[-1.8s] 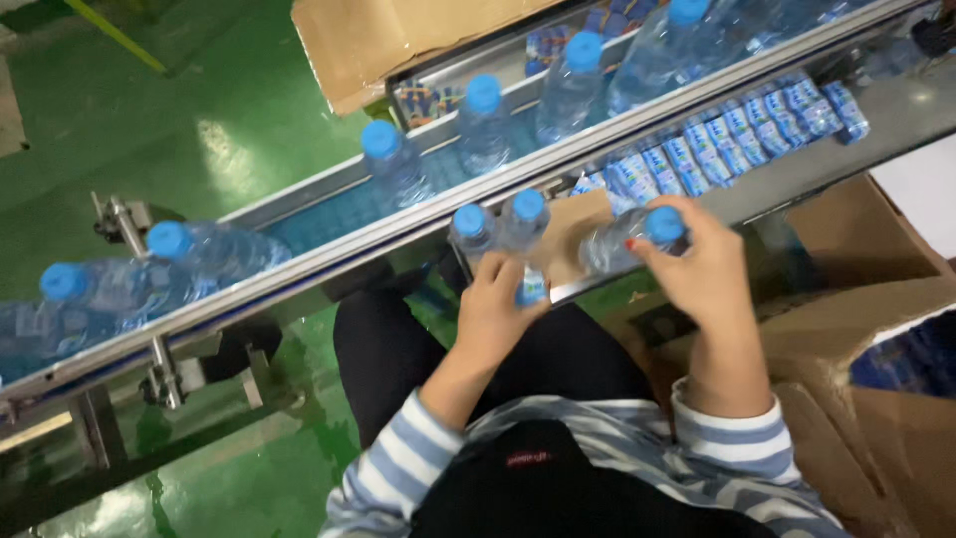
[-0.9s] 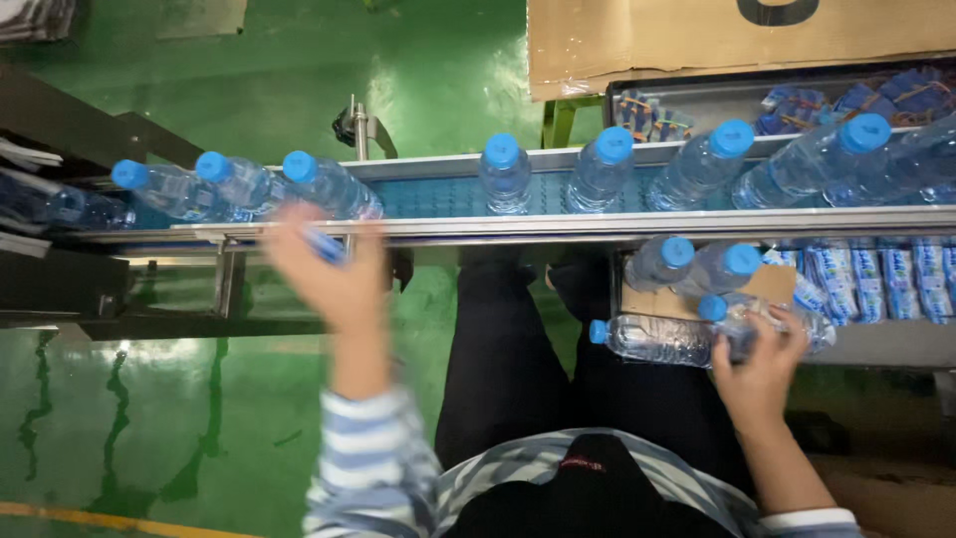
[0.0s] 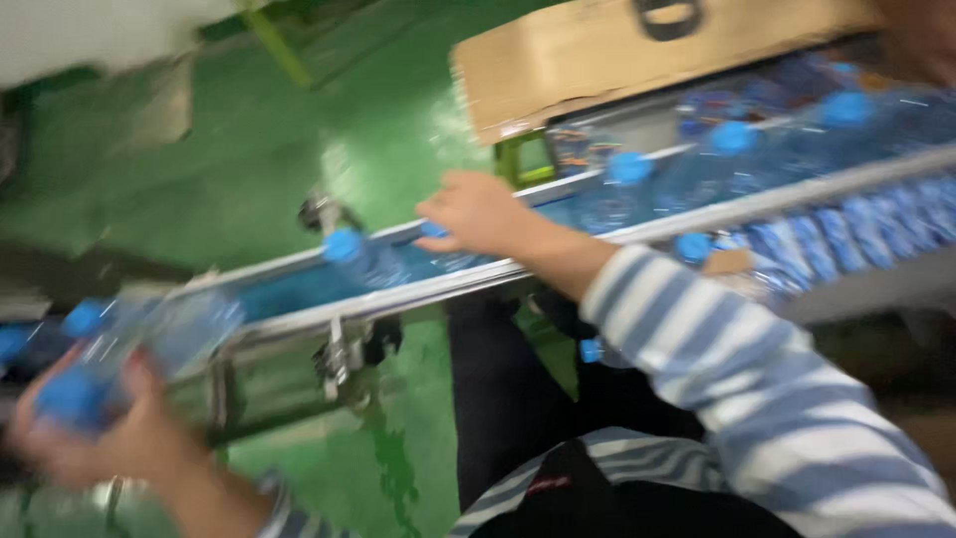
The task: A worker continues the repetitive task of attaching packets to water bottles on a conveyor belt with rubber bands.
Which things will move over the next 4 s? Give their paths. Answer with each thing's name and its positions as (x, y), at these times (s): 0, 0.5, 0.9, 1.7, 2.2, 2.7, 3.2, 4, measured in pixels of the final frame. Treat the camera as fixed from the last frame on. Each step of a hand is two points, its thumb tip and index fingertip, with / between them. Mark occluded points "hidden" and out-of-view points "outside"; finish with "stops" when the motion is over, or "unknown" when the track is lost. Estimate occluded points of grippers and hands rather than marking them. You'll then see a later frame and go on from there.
stack of blue label sleeves: (511, 292) outside outside (612, 318) (404, 227) (230, 377) (344, 348) (682, 259)
blue-capped water bottle: (142, 356) (637, 264) outside hidden hidden hidden hidden hidden
blue-capped water bottle: (453, 244) outside outside hidden hidden hidden hidden hidden
blue-capped water bottle: hidden hidden hidden (606, 201) (426, 240) (308, 327) (480, 309) (748, 254)
blue-capped water bottle: hidden hidden hidden hidden (597, 200) (597, 200) (465, 215) (875, 59)
blue-capped water bottle: hidden hidden hidden hidden (683, 179) (683, 179) (546, 205) hidden
left hand: (140, 352)/(61, 366) (900, 408)/(916, 324) outside (664, 307)/(658, 302) (444, 234)/(380, 206) (302, 328)/(259, 315) (496, 243)/(450, 192) (722, 247)/(743, 121)
right hand: (417, 246)/(435, 216) outside outside unknown

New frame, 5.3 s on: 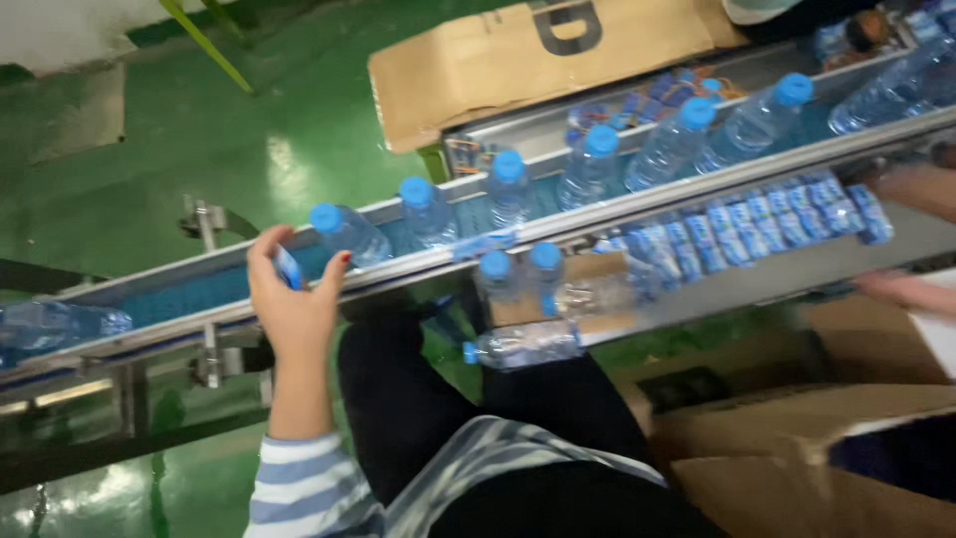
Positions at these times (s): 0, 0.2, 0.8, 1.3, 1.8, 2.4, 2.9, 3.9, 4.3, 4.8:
stack of blue label sleeves: (288, 267) (281, 245) hidden hidden outside (832, 289) (944, 320) outside (566, 380) (437, 401)
blue-capped water bottle: (429, 214) (429, 214) (307, 271) (230, 258) outside hidden hidden hidden hidden hidden
blue-capped water bottle: (509, 190) (509, 190) (357, 242) (303, 196) outside hidden hidden hidden hidden hidden
blue-capped water bottle: (590, 167) (590, 167) (394, 230) (352, 170) outside hidden hidden hidden hidden hidden
blue-capped water bottle: (671, 145) (671, 145) (421, 226) (396, 175) outside hidden hidden hidden hidden hidden
blue-capped water bottle: hidden hidden hidden hidden hidden (455, 238) (316, 242) outside hidden hidden
blue-capped water bottle: hidden hidden hidden hidden hidden (412, 207) (412, 207) outside hidden hidden
left hand: (353, 266)/(305, 239) (330, 268)/(276, 206) (312, 317)/(335, 267) (278, 316)/(289, 244) outside (879, 345)/(891, 266) (341, 260)/(294, 211) outside (603, 365)/(606, 356) (450, 377)/(452, 377)

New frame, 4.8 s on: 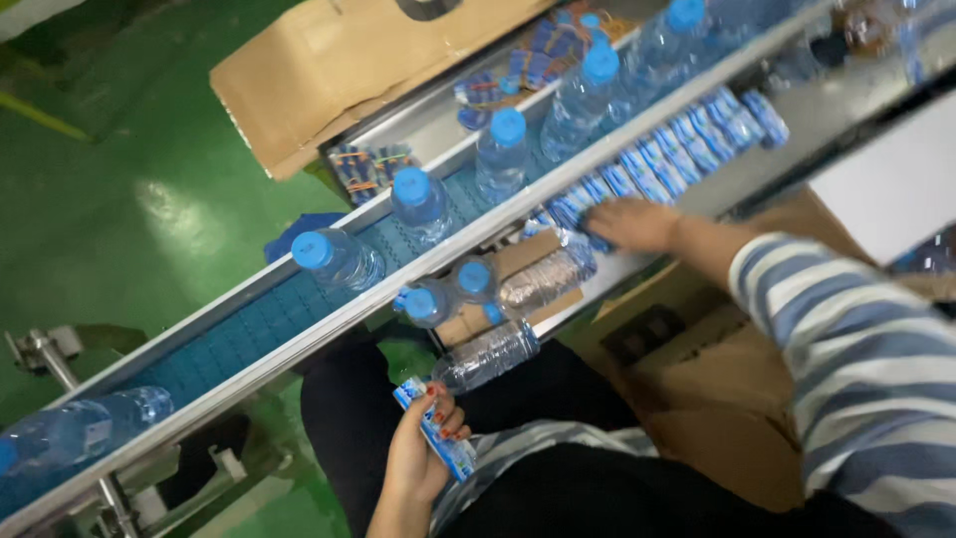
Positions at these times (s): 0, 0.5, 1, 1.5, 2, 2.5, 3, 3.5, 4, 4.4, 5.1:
stack of blue label sleeves: (435, 429) (502, 392) (351, 417) (294, 440) (327, 429) (318, 447) (308, 455) (387, 398) (382, 410) (382, 421) (336, 446)
single blue label sleeve: hidden hidden hidden hidden (195, 319) (125, 411) (43, 474) (43, 474) (43, 474) (43, 474) hidden
single blue label sleeve: hidden hidden hidden hidden hidden hidden hidden (408, 396) (416, 383) (386, 351) (215, 334)
left hand: (440, 400)/(442, 399) (518, 368)/(512, 377) (344, 392)/(354, 374) (288, 413)/(291, 406) (305, 404)/(323, 403) (296, 429)/(313, 418) (295, 437)/(296, 425) (383, 368)/(385, 368) (409, 396)/(400, 369) (385, 407)/(391, 375) (338, 429)/(333, 405)
right hand: (617, 262)/(586, 234) (631, 220)/(638, 210) (357, 493)/(367, 439) (311, 438)/(309, 425) (300, 265)/(304, 272) (204, 368)/(186, 306) (238, 473)/(223, 394) (421, 390)/(417, 381) (426, 356)/(426, 355) (406, 332)/(405, 337) (228, 347)/(196, 282)

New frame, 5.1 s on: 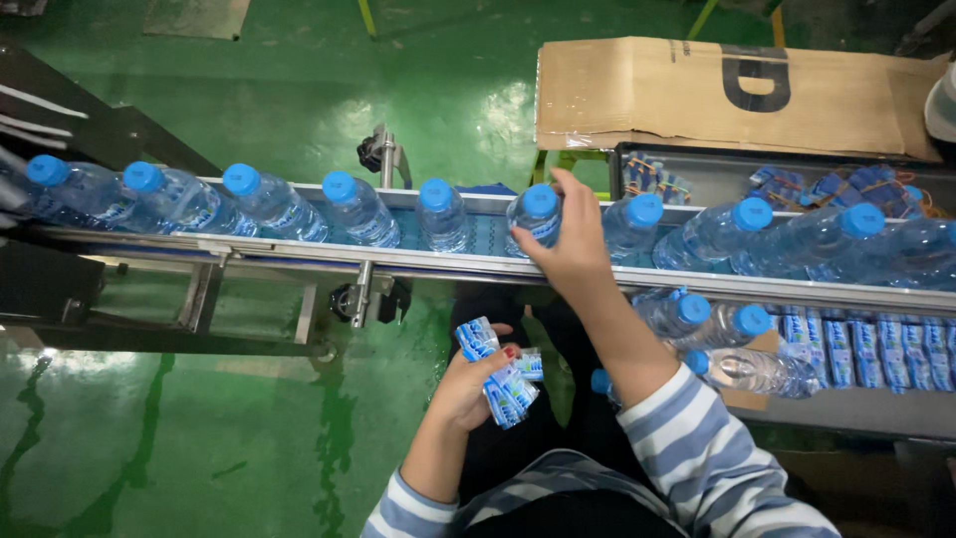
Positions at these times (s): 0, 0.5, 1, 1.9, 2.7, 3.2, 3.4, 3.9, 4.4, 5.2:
stack of blue label sleeves: (497, 372) (476, 374) (449, 367) (481, 376) (479, 362) (450, 366) (446, 362) (498, 364) (482, 361) (524, 363)
single blue label sleeve: (533, 223) (382, 221) (382, 221) hidden hidden hidden hidden hidden hidden hidden
single blue label sleeve: hidden hidden hidden hidden (483, 341) (451, 232) (405, 229) (405, 229) hidden hidden
single blue label sleeve: hidden hidden hidden hidden hidden hidden hidden (632, 232) (504, 234) hidden
left hand: (516, 360)/(510, 339) (492, 361)/(484, 342) (470, 356)/(452, 341) (489, 349)/(494, 343) (490, 338)/(487, 337) (441, 340)/(458, 338) (451, 336)/(453, 332) (495, 334)/(510, 332) (493, 336)/(488, 331) (520, 331)/(525, 321)
right hand: (520, 239)/(558, 178) (459, 236)/(496, 159) (420, 308)/(452, 237) (551, 222)/(579, 230) (508, 346)/(505, 339) (467, 246)/(499, 206) (455, 286)/(498, 224) (633, 241)/(632, 253) (509, 304)/(549, 252) (557, 254)/(619, 190)

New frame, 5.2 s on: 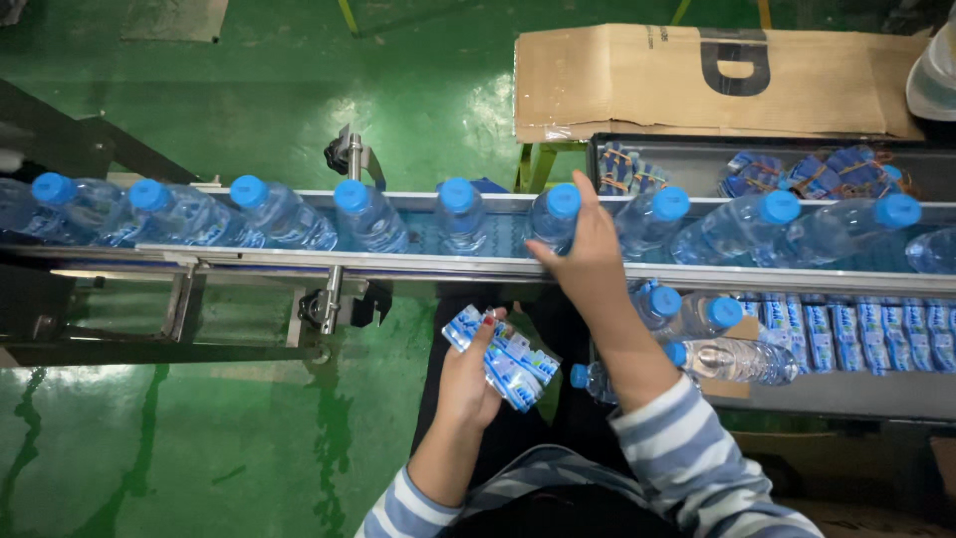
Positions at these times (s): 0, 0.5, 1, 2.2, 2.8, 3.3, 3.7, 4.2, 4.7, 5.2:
stack of blue label sleeves: (500, 357) (553, 360) (557, 358) (585, 342) (571, 345) (578, 314) (589, 307) (594, 378) (556, 353) (549, 365)
single blue label sleeve: hidden (686, 362) (678, 322) hidden hidden hidden hidden hidden hidden hidden
single blue label sleeve: hidden hidden hidden (753, 251) (641, 235) hidden hidden hidden hidden hidden
single blue label sleeve: hidden hidden hidden hidden hidden (857, 213) (701, 231) (623, 232) hidden hidden
left hand: (495, 326)/(501, 315) (581, 343)/(576, 338) (582, 336)/(577, 337) (586, 314)/(601, 311) (582, 319)/(578, 312) (608, 327)/(589, 291) (605, 313)/(606, 296) (614, 351)/(611, 352) (577, 333)/(573, 331) (552, 340)/(569, 333)
right hand: (526, 247)/(583, 180) (713, 362)/(703, 358) (652, 334)/(712, 301) (757, 268)/(751, 278) (628, 306)/(677, 267) (856, 228)/(848, 239) (680, 251)/(774, 195) (646, 363)/(649, 348) (638, 498)/(640, 508) (636, 322)/(661, 333)

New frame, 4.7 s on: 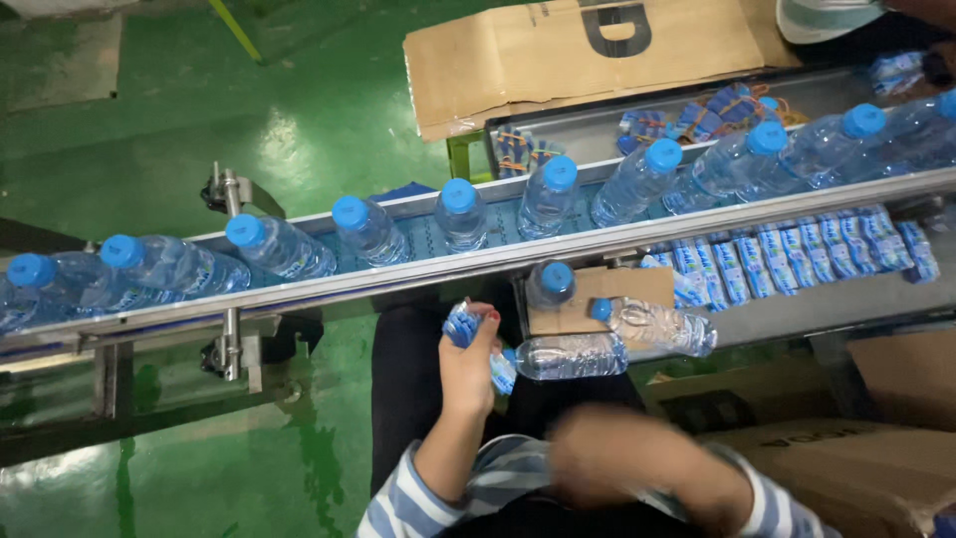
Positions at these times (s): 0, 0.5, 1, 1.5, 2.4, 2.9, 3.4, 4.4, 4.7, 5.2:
stack of blue label sleeves: (481, 347) (478, 360) (483, 370) (480, 369) (373, 379) (423, 369) (440, 371) (475, 376) (477, 373) (509, 301)
single blue label sleeve: hidden hidden hidden hidden hidden (439, 346) (473, 198) hidden hidden hidden
single blue label sleeve: hidden hidden hidden hidden hidden hidden hidden (618, 181) (551, 213) (551, 213)
left hand: (498, 323)/(493, 321) (476, 335)/(493, 324) (481, 342)/(501, 334) (484, 345)/(499, 340) (359, 355)/(378, 338) (415, 339)/(427, 330) (434, 338)/(450, 333) (465, 344)/(490, 339) (478, 347)/(488, 341) (555, 310)/(530, 286)
right hand: (577, 471)/(581, 480) (549, 300)/(573, 306) (548, 311)/(587, 268) (541, 315)/(588, 264) (323, 265)/(342, 198) (457, 341)/(454, 336) (476, 212)/(502, 198) (613, 199)/(640, 197) (556, 282)/(613, 226) (687, 302)/(674, 317)

